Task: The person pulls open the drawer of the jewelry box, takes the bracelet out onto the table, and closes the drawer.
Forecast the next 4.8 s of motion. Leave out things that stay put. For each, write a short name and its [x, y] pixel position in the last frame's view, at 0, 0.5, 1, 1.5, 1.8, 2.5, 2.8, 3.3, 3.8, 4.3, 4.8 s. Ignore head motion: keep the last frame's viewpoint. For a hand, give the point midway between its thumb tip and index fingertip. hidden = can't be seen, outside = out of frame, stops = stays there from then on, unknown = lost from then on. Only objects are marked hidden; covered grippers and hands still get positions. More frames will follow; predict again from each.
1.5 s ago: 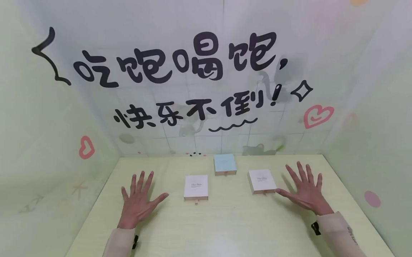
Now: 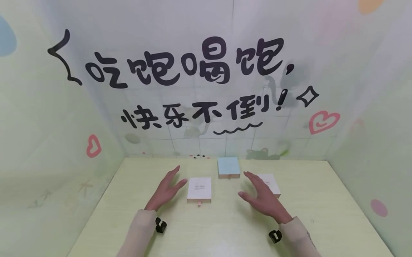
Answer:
pale pink jewelry box: [200, 190] [200, 190] [200, 190] [199, 189] [200, 189] [198, 191] [197, 192] [195, 195] [194, 198] stops
left hand: [177, 172] [185, 172] [186, 175] [187, 177] [187, 178] [181, 185] [180, 189] [178, 197] [178, 204] [180, 198] [193, 194]
right hand: [236, 182] [220, 189] [208, 195] [203, 194] [204, 194] [205, 191] [205, 189] [203, 187] [200, 188] [200, 184] [203, 185]

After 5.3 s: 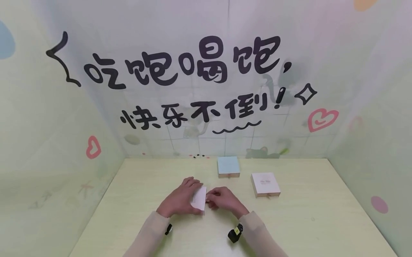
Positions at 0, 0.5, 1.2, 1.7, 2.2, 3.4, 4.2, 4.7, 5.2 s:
right hand: [201, 197] [201, 201] [201, 201] [204, 201] [207, 201] [214, 201] [220, 201] [222, 201] [220, 191]

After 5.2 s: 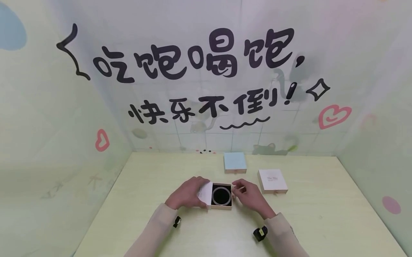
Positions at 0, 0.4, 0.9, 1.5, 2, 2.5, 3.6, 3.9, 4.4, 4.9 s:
translucent bangle bracelet: [221, 196] [221, 196] [221, 197] [220, 195] [220, 195] [221, 193] [210, 227] [209, 235] stops
right hand: [226, 187] [221, 187] [211, 197] [209, 195] [208, 196] [208, 194] [197, 228] [196, 237] [196, 240] [199, 232]

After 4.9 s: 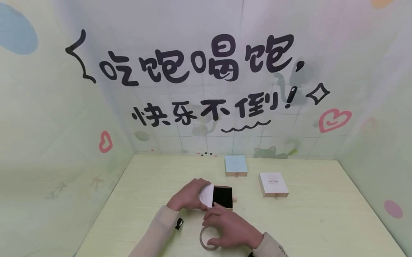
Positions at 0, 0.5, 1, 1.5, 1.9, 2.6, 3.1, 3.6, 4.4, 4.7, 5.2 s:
right hand: [201, 234] [212, 203] [226, 185] [230, 190] [228, 199] [228, 200] [225, 200] [224, 200] [219, 200] [217, 199] [211, 199]

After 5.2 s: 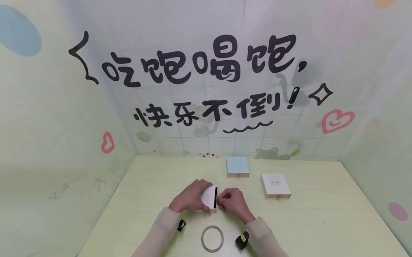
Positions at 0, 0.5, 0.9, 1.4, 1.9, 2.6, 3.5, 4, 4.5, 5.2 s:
left hand: [205, 198] [206, 197] [205, 197] [198, 189] [189, 195] [190, 198] [187, 196] [184, 188] [182, 185] [182, 184]
right hand: [213, 200] [211, 199] [210, 198] [209, 191] [206, 191] [204, 192] [207, 195] [206, 198] [202, 203] [202, 202]

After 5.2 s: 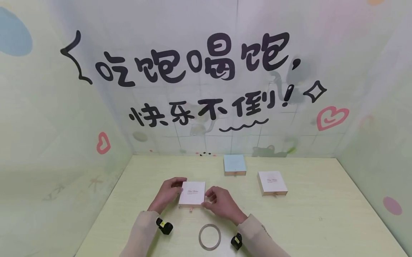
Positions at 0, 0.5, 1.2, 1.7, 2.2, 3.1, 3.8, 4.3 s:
light blue jewelry box: [234, 165] [234, 165] [234, 165] [235, 165] [235, 165] [230, 165] [225, 166] [220, 167]
left hand: [179, 184] [180, 179] [200, 155] [215, 154] [221, 157] [218, 162] [212, 166] [209, 170]
right hand: [198, 201] [204, 186] [228, 165] [235, 165] [235, 166] [235, 165] [229, 163] [224, 162]

